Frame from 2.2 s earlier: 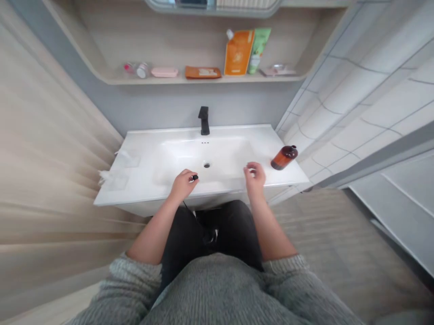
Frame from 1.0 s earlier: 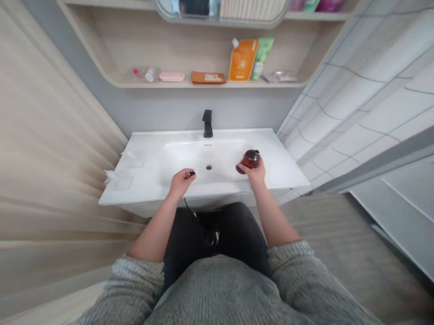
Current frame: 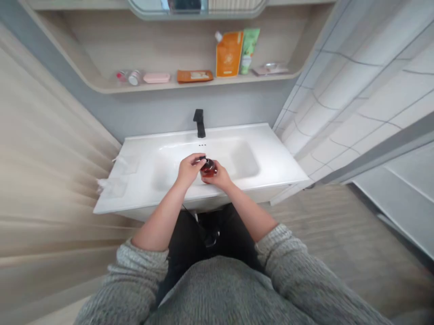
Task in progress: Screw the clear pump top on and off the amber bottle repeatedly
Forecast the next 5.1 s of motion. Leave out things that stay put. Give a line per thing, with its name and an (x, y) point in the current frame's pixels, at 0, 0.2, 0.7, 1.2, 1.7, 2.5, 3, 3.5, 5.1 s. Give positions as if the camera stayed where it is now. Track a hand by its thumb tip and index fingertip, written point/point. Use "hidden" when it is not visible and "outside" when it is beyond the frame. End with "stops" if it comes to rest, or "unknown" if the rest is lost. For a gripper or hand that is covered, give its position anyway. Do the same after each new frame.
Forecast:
amber bottle: (208, 170) (209, 170) (210, 171) (208, 175) (208, 175) (206, 174) (272, 157) (275, 153) (275, 154)
black bottle cap: (202, 158) (204, 160) (207, 165) (206, 165) (204, 165) (206, 162) (280, 149) (283, 144) (283, 144)
left hand: (205, 160)/(205, 156) (206, 162)/(207, 157) (206, 164)/(212, 161) (202, 166)/(204, 153) (205, 167)/(205, 158) (194, 181)/(190, 177) (193, 180)/(190, 180) (193, 180)/(190, 180) (119, 189)/(98, 180)
right hand: (202, 179)/(207, 164) (203, 178)/(207, 164) (202, 179)/(206, 165) (201, 183)/(204, 168) (201, 183)/(204, 169) (200, 183)/(205, 168) (261, 158)/(274, 156) (269, 156)/(287, 149) (224, 175)/(224, 176)

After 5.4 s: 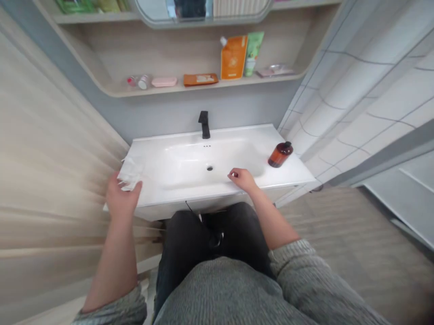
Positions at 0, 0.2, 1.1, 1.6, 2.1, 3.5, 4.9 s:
clear plastic bottle: (131, 176) (176, 176) (209, 175) stops
clear pump top: (123, 179) (169, 174) (203, 171) stops
left hand: (144, 183)/(124, 172) (178, 179)/(167, 165) (207, 173)/(207, 168) (207, 172)/(202, 169) (201, 173)/(196, 164) (202, 171)/(198, 160) (203, 170)/(202, 166)
right hand: (229, 176)/(229, 177) (227, 177)/(229, 178) (208, 183)/(208, 170) stops

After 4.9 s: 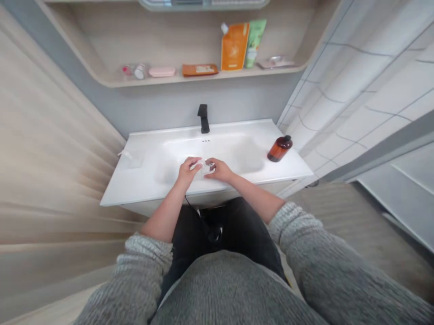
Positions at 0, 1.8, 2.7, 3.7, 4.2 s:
clear plastic bottle: (207, 169) (209, 166) (212, 162) (296, 158) (289, 162)
clear pump top: (200, 163) (128, 182) (138, 180) stops
left hand: (202, 164)/(201, 160) (134, 181)/(129, 184) (186, 175)/(184, 170) (185, 178)/(184, 177) (184, 178)/(184, 177)
right hand: (204, 177)/(205, 164) (205, 174)/(208, 162) (207, 168)/(212, 157) (286, 159)/(315, 151) (274, 152)/(276, 136)

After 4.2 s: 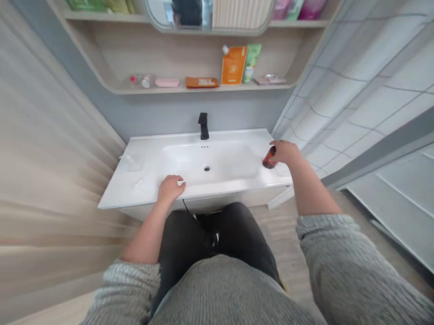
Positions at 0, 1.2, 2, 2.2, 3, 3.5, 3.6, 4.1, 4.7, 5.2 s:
amber bottle: (271, 158) (197, 172) (202, 177) stops
black bottle cap: hidden (196, 168) (202, 169) (203, 169) (200, 168) (198, 167) (198, 166) (198, 167) (198, 167) (169, 165)
left hand: (183, 183)/(183, 182) (205, 185)/(198, 168) (201, 166)/(205, 164) (202, 168)/(203, 165) (199, 162)/(199, 161) (204, 167)/(205, 160) (204, 165)/(202, 160) (205, 168)/(201, 162) (203, 169)/(203, 162) (174, 166)/(166, 163)
right hand: (269, 160)/(270, 144) (189, 182)/(193, 155) (194, 183)/(200, 164) stops

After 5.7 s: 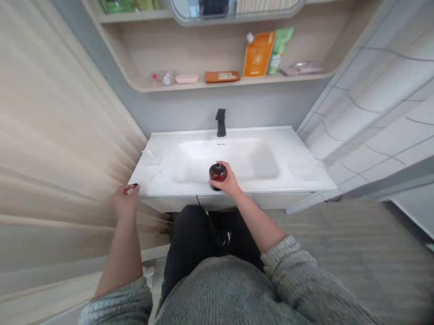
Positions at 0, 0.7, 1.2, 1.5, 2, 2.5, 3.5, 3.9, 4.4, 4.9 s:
amber bottle: (218, 174) (219, 175) (218, 174) (221, 173) (208, 171) (195, 167) (206, 162) stops
black bottle cap: (135, 185) (145, 179) stops
clear plastic bottle: (309, 172) (309, 172) (309, 172) (309, 172) (309, 172) (312, 171) (223, 169) (226, 164) stops
left hand: (139, 186)/(133, 187) (182, 181)/(180, 167) (219, 189)/(214, 166) (224, 187)/(218, 166) (218, 180)/(207, 166) (204, 175)/(194, 164) (211, 170)/(204, 157) (211, 171)/(206, 158) (208, 172)/(207, 158) (205, 171)/(208, 159)
right hand: (209, 181)/(216, 163) (209, 181)/(216, 163) (209, 181)/(217, 162) (209, 181)/(218, 160) (288, 170)/(295, 164) (301, 170)/(327, 161) (219, 177)/(219, 163) (221, 171)/(224, 157) stops

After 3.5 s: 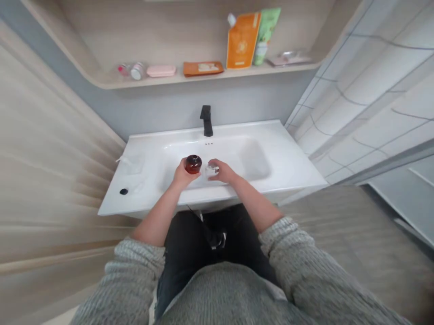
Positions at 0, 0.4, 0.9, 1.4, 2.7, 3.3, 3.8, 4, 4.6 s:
left hand: (200, 173)/(191, 160) (200, 175)/(193, 161) (197, 176)/(195, 160) (193, 174)/(195, 161) (189, 172)/(193, 160) stops

